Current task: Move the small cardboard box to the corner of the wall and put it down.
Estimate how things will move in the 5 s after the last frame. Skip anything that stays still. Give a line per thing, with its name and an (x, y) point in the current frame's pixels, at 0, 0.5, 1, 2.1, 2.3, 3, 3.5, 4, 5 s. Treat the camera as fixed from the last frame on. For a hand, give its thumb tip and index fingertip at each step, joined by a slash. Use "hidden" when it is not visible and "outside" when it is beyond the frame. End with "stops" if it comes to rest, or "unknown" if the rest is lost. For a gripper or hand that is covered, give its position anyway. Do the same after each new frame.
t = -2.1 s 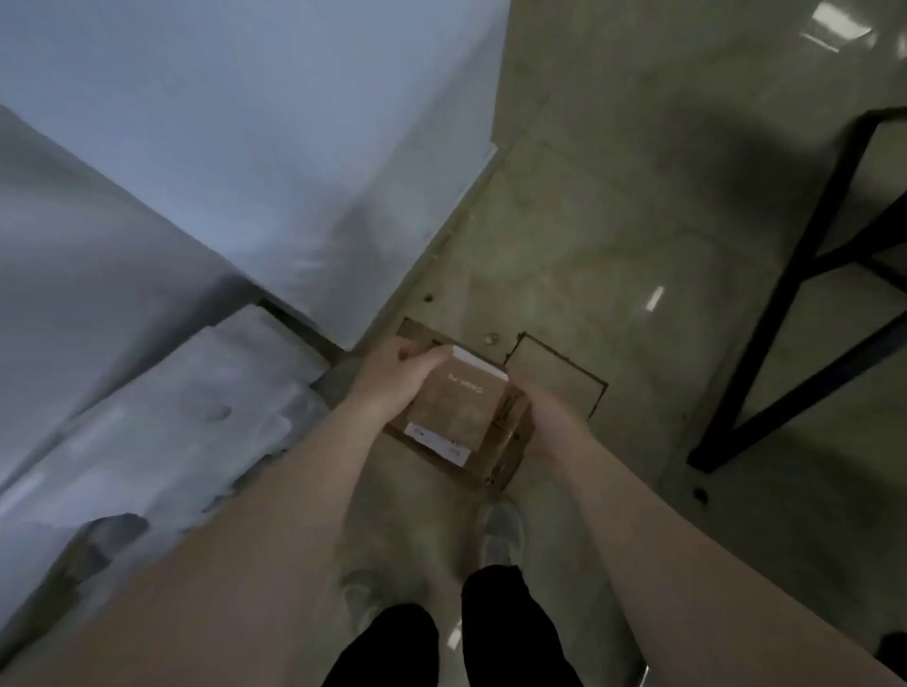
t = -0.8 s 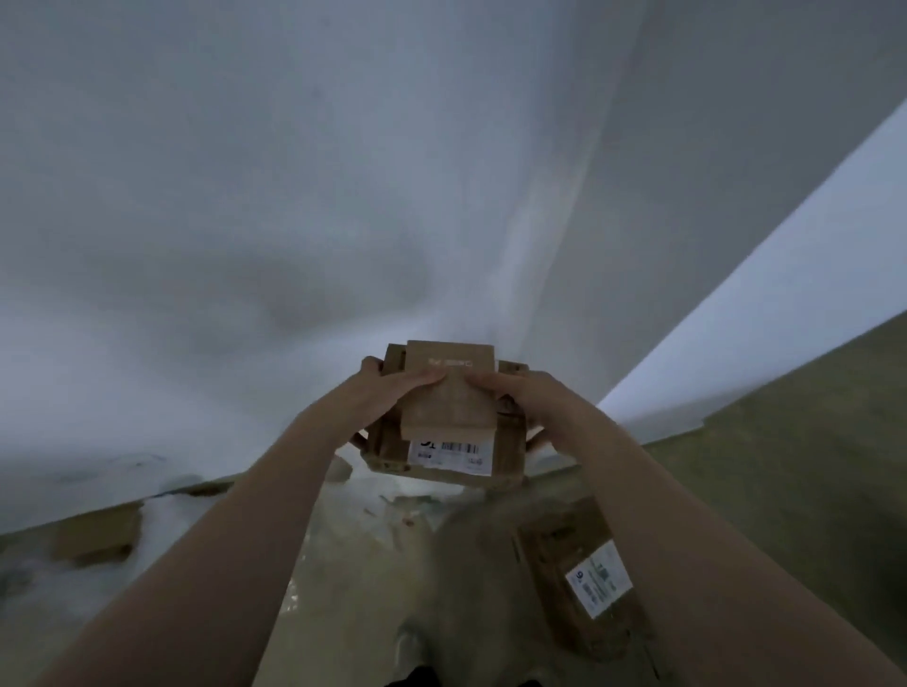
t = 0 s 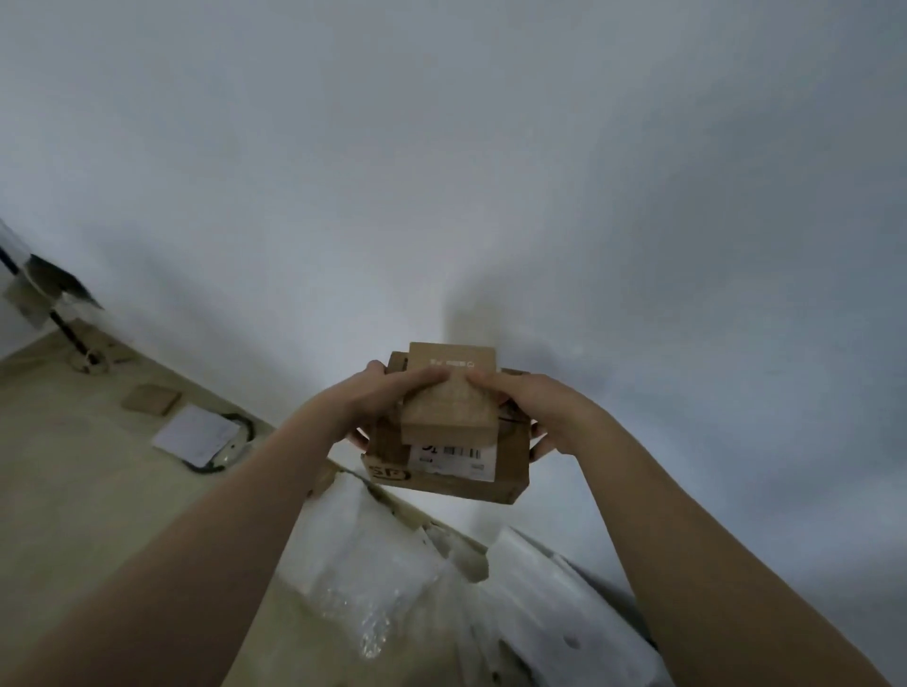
small cardboard box with a little brown carton on top: (448, 424) (182, 349) outside outside outside outside outside outside outside
left hand: (450, 367)/(405, 386) (163, 296)/(160, 332) outside outside outside outside outside outside outside
right hand: (465, 372)/(480, 396) (180, 298)/(220, 320) outside outside outside outside outside outside outside

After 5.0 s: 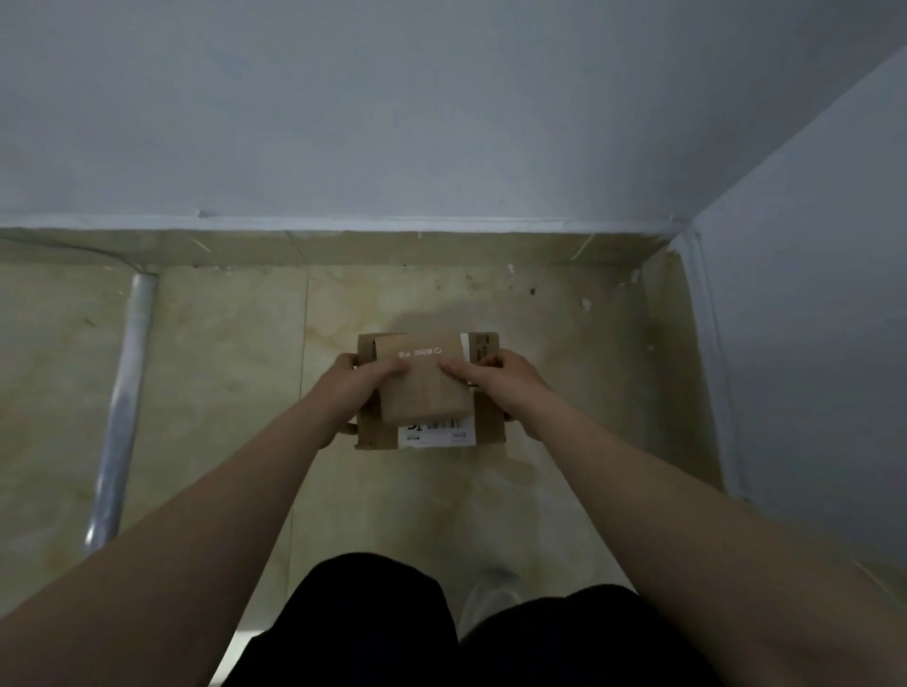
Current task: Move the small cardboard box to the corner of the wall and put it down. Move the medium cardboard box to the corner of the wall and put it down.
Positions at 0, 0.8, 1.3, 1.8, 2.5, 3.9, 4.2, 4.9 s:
small cardboard box with a little brown carton on top: (429, 390) (426, 428) (426, 428) hidden hidden hidden hidden hidden

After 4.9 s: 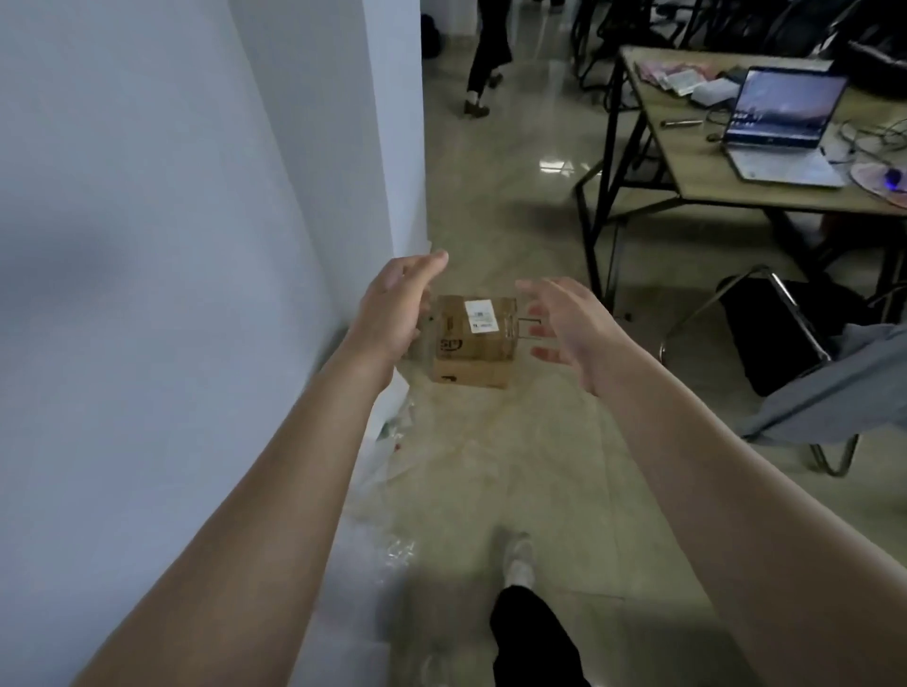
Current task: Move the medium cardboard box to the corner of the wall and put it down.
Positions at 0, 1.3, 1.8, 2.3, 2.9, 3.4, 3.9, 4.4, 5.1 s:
medium cardboard box with a white shipping label: (475, 326) (475, 326) (473, 339) (475, 336) (445, 257) (398, 269) (392, 472) outside outside
left hand: (441, 250)/(442, 266) (460, 229)/(439, 243) (466, 287)/(440, 307) (473, 285)/(440, 305) (460, 201)/(417, 228) (432, 206)/(397, 253) (486, 440)/(473, 590) outside unknown
right hand: (517, 281)/(521, 290) (510, 225)/(528, 236) (503, 296)/(522, 307) (495, 296)/(511, 302) (481, 194)/(488, 195) (442, 174)/(433, 176) (436, 348)/(394, 326) outside unknown

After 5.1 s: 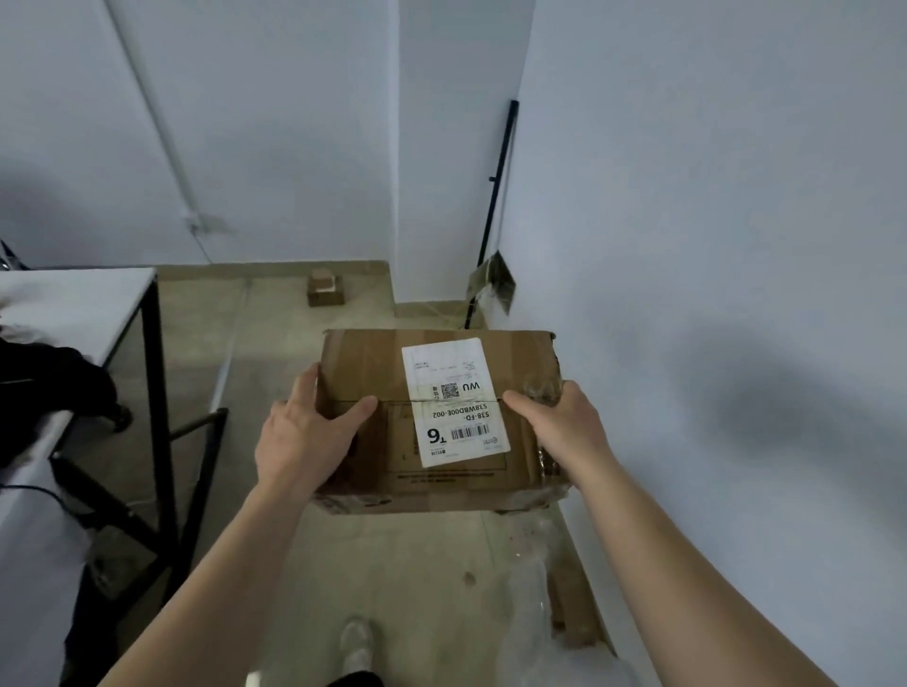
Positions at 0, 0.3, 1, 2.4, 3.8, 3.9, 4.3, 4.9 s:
medium cardboard box with a white shipping label: (439, 418) (394, 314) (352, 206) (320, 138) (366, 274) (367, 278) (360, 250) (351, 162)
left hand: (372, 391)/(316, 361) (338, 294)/(297, 278) (312, 191)/(284, 181) (297, 129)/(279, 129) (369, 260)/(367, 256) (369, 266)/(366, 260) (366, 241)/(364, 239) (367, 136)/(367, 140)
right hand: (505, 391)/(536, 392) (445, 290)/(473, 297) (386, 188)/(406, 200) (342, 135)/(358, 145) (370, 280)/(365, 285) (372, 284)/(366, 290) (369, 252)/(367, 256) (367, 150)/(369, 157)

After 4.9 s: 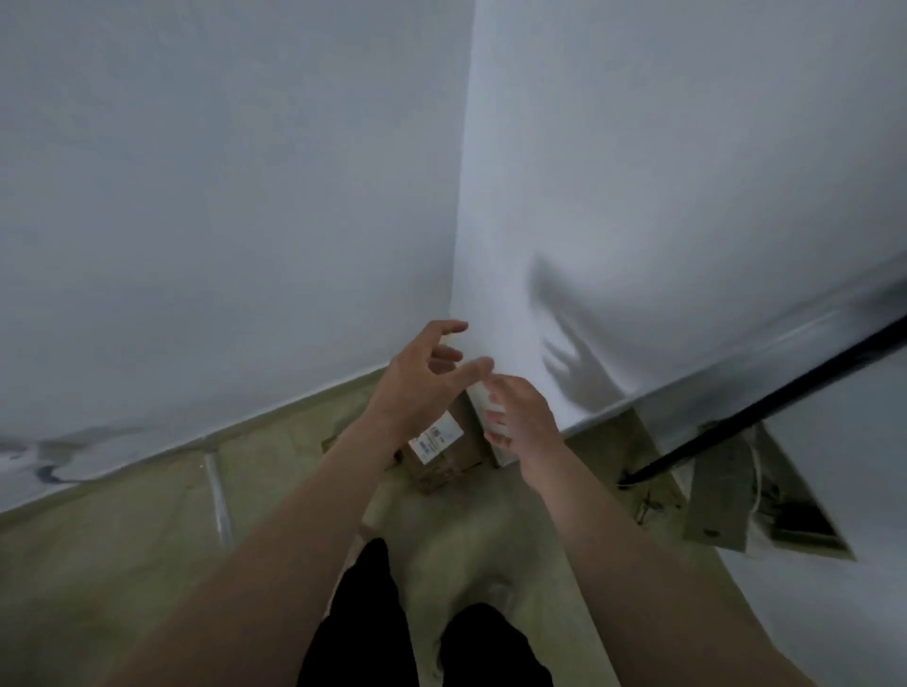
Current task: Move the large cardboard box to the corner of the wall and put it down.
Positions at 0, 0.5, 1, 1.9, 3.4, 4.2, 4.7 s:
left hand: (492, 358)/(470, 327) outside/(884, 560) unknown
right hand: (480, 364)/(486, 379) (855, 589)/(824, 556) unknown

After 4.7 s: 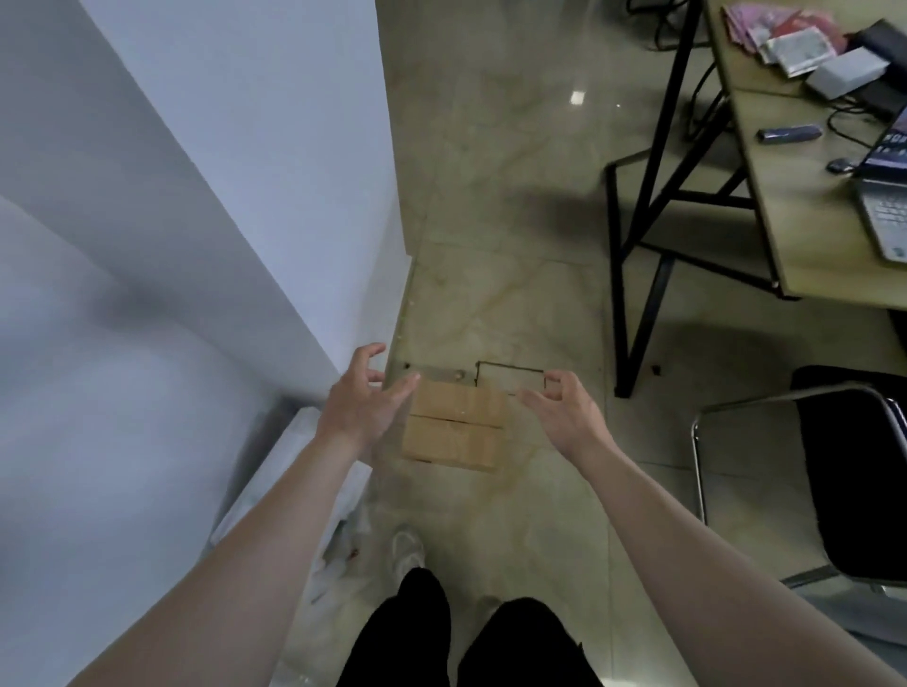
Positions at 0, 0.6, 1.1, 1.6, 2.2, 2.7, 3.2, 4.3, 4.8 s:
large plain taped cardboard box: (455, 424) (455, 424) (459, 427) (457, 430) (417, 399) (290, 512) outside hidden hidden
left hand: (418, 366)/(386, 344) (452, 353)/(419, 344) (442, 407)/(410, 405) (439, 411)/(404, 414) (388, 383)/(338, 410) (233, 598)/outside unknown
right hand: (516, 382)/(544, 370) (490, 367)/(519, 365) (479, 409)/(495, 420) (478, 407)/(494, 414) (449, 357)/(474, 351) (305, 435)/(341, 395) outside unknown

